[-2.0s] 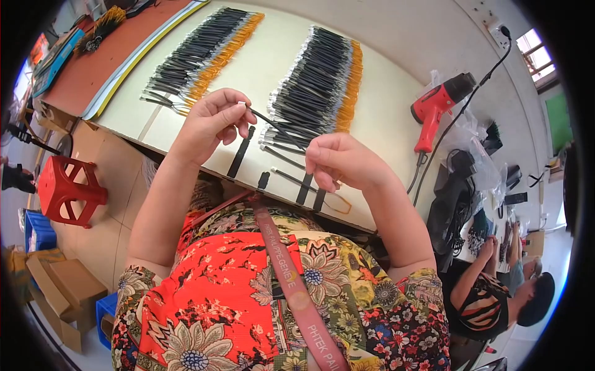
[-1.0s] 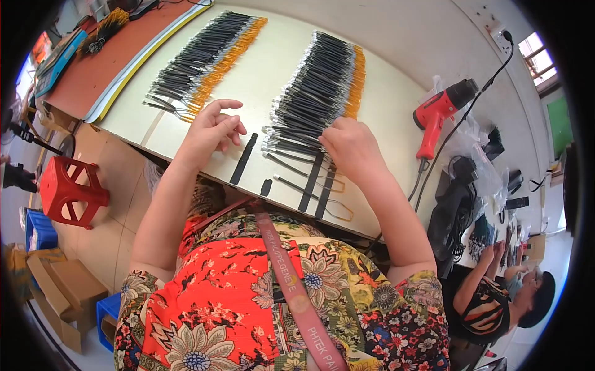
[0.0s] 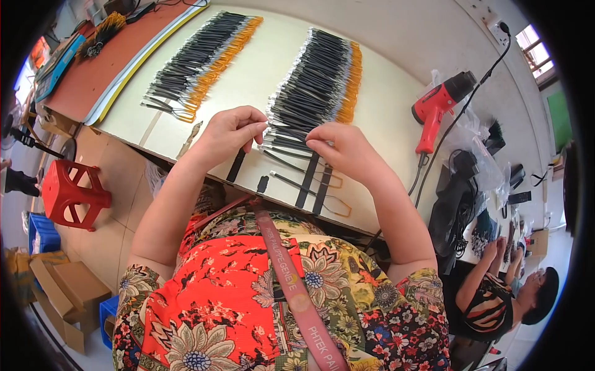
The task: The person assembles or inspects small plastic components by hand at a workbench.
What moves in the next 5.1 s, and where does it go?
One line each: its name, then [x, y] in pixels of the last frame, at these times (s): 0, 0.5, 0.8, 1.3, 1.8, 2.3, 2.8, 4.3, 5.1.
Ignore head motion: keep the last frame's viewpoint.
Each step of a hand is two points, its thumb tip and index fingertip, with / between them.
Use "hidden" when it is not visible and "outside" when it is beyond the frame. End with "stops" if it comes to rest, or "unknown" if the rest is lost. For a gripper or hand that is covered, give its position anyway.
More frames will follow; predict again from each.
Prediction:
left hand: [263, 125]/[266, 125] [262, 126]/[265, 125] [261, 131]/[264, 129] [260, 133]/[264, 126] [245, 128]/[250, 119] [250, 135]/[253, 131] [257, 141]/[261, 132] [248, 123]/[247, 142] [256, 126]/[253, 145]
right hand: [313, 143]/[314, 140] [310, 146]/[312, 141] [313, 145]/[315, 140] [314, 142]/[315, 138] [319, 146]/[326, 146] [319, 169]/[318, 170] [314, 163]/[317, 162] [300, 180]/[301, 179] [299, 169]/[298, 173]

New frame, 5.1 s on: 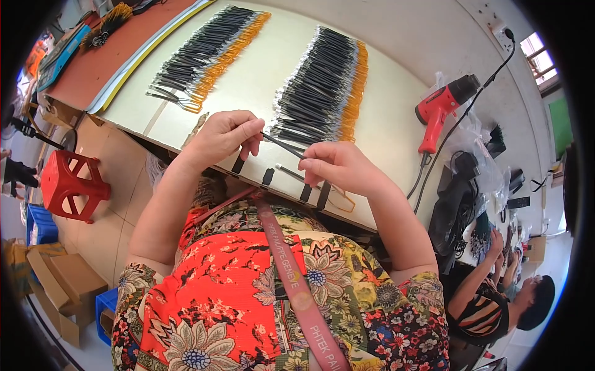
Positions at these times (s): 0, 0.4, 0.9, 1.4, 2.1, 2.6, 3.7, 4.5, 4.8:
black-sleeved cable with orange loop: hidden hidden hidden hidden [304, 164] [295, 149] [289, 147] [303, 154] [305, 151]
left hand: [262, 119]/[259, 139] [258, 120]/[252, 141] [257, 127]/[258, 129] [249, 121]/[252, 122] [278, 152]/[282, 144] [254, 111]/[257, 116] [257, 115]/[256, 126] [240, 121]/[244, 125] [243, 121]/[246, 125]
right hand: [304, 164]/[302, 168] [310, 163]/[311, 164] [317, 158]/[320, 155] [324, 151]/[330, 152] [314, 171]/[318, 169] [312, 155]/[297, 175] [300, 157]/[297, 166] [320, 160]/[324, 158] [327, 153]/[331, 145]

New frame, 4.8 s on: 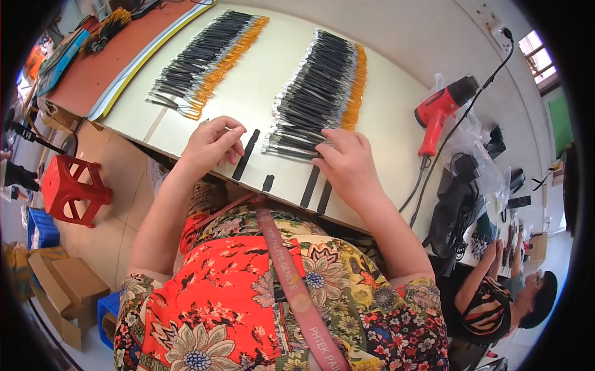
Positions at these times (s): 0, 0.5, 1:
black-sleeved cable with orange loop: [302, 158] [299, 170] [299, 170]
left hand: [240, 129]/[243, 133] [229, 142]/[232, 143] [233, 162]/[236, 160]
right hand: [323, 159]/[327, 151] [438, 118]/[450, 115] [421, 129]/[444, 120]

